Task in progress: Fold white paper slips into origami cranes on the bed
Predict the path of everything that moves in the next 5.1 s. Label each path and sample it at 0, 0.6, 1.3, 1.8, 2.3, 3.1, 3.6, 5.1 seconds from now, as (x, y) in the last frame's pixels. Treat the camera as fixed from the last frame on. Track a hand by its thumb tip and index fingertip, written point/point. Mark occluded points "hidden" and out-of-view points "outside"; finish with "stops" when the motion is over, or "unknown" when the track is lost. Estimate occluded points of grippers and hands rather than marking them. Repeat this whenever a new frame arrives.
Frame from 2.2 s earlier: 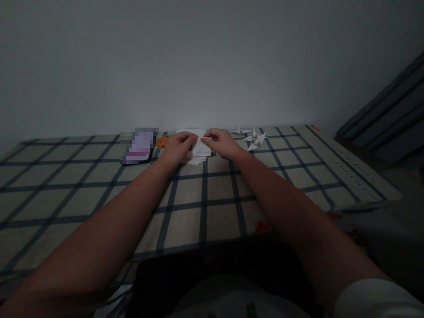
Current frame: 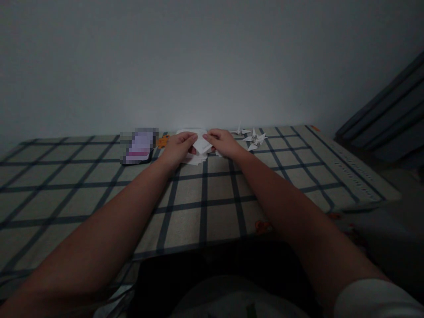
white printed paper slip: (201, 144) (201, 142) (205, 139) (205, 142) (204, 146) (200, 138) (198, 135) (200, 133)
left hand: (198, 136)/(199, 142) (197, 135)/(198, 141) (198, 136)/(199, 141) (200, 141)/(202, 131) (203, 149)/(203, 135) (195, 131)/(194, 137) (194, 132)/(190, 132) (205, 142)/(199, 131)
right hand: (202, 136)/(207, 144) (200, 131)/(211, 146) (206, 128)/(210, 139) (203, 131)/(208, 141) (200, 137)/(208, 146) (207, 129)/(209, 139) (205, 134)/(208, 143) (203, 130)/(204, 134)

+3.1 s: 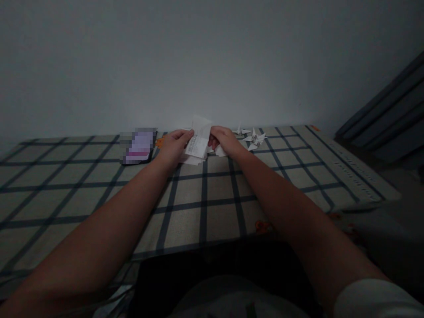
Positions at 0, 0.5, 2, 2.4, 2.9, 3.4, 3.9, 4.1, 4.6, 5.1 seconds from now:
white printed paper slip: (199, 138) (197, 135) (199, 133) (199, 132) (199, 132) (194, 128) (201, 125) stops
left hand: (195, 131)/(193, 137) (193, 132)/(190, 132) (204, 141)/(199, 131) (205, 141)/(201, 133) (192, 133)/(193, 130) (187, 137)/(187, 128) (191, 126)/(196, 128) (194, 131)/(194, 131) stops
right hand: (207, 128)/(208, 139) (205, 134)/(208, 143) (203, 130)/(204, 133) (203, 136)/(205, 141) (216, 127)/(216, 130) (213, 132)/(205, 128) (209, 125)/(215, 133) (207, 127)/(214, 135) (207, 127)/(216, 131) (207, 125)/(213, 129)

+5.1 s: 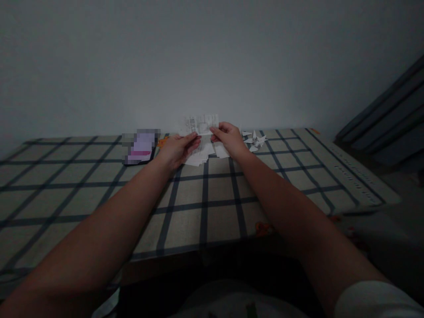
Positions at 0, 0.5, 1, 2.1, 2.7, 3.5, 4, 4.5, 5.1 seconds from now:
white printed paper slip: (201, 126) (200, 126) (200, 128) (201, 126) (199, 135) (200, 134) (199, 127) stops
left hand: (196, 134)/(196, 134) (199, 136)/(199, 135) (201, 137)/(198, 136) (195, 131)/(193, 138) (199, 143)/(197, 143) (201, 137)/(200, 137) (197, 133)/(190, 131) (204, 141)/(197, 129) (202, 143)/(190, 129)
right hand: (208, 126)/(214, 131) (203, 131)/(208, 135) (202, 136)/(204, 136) (207, 127)/(212, 134) (204, 134)/(209, 137) (203, 135)/(210, 135) (200, 134)/(205, 134) (200, 136)/(201, 136) (202, 138)/(205, 143)

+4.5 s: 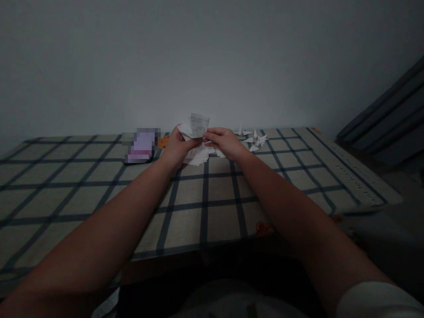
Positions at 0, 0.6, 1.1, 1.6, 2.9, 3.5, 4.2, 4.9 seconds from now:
white printed paper slip: (196, 126) (197, 128) (197, 125) (196, 124) (197, 133) (198, 134) (199, 135) (202, 141)
left hand: (205, 140)/(198, 128) (203, 143)/(191, 128) (202, 139)/(186, 126) (200, 137)/(184, 124) (192, 127)/(194, 128) (202, 136)/(199, 132) (200, 133)/(197, 131) (204, 138)/(203, 135)
right hand: (201, 135)/(202, 135) (203, 137)/(206, 142) (202, 133)/(206, 136) (202, 132)/(205, 132) (203, 135)/(202, 135) (201, 134)/(206, 127) (206, 133)/(205, 132) (202, 134)/(204, 134)

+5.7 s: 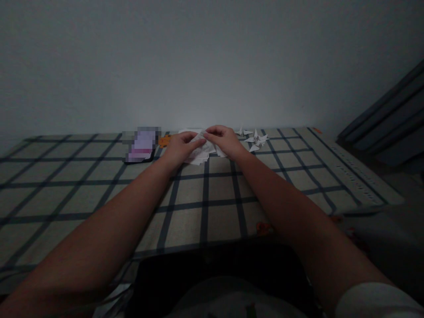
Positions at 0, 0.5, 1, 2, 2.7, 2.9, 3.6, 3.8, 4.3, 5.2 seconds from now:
white printed paper slip: (203, 140) (203, 139) (204, 139) (202, 132) (207, 132) (207, 132) (209, 132) (208, 132) (209, 132) (204, 135)
left hand: (207, 139)/(204, 140) (206, 139)/(203, 136) (206, 140)/(196, 146) (196, 128)/(195, 135) (206, 137)/(201, 143) (206, 139)/(201, 145) (209, 144)/(207, 151) (208, 142)/(207, 148) (207, 141)/(202, 148) (196, 128)/(197, 140)
right hand: (202, 135)/(204, 135) (204, 130)/(208, 132) (203, 132)/(213, 138) (204, 132)/(212, 138) (203, 133)/(213, 138) (204, 133)/(211, 137) (205, 131)/(211, 136) (205, 131)/(211, 135) (203, 133)/(205, 137) (201, 137)/(206, 142)

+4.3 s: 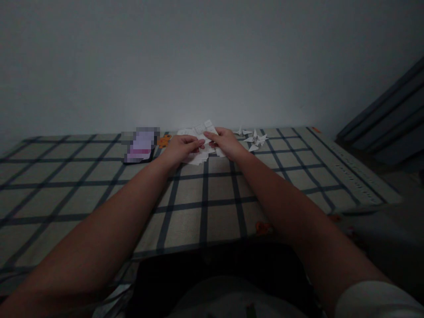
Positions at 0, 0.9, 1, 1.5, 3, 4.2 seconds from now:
white printed paper slip: (208, 133) (203, 135) (204, 134) (204, 135) (204, 146) (195, 141)
left hand: (206, 142)/(201, 148) (195, 128)/(196, 140) (194, 127)/(196, 140) (197, 133)/(196, 137) (199, 136)/(197, 143) (192, 139)/(193, 138)

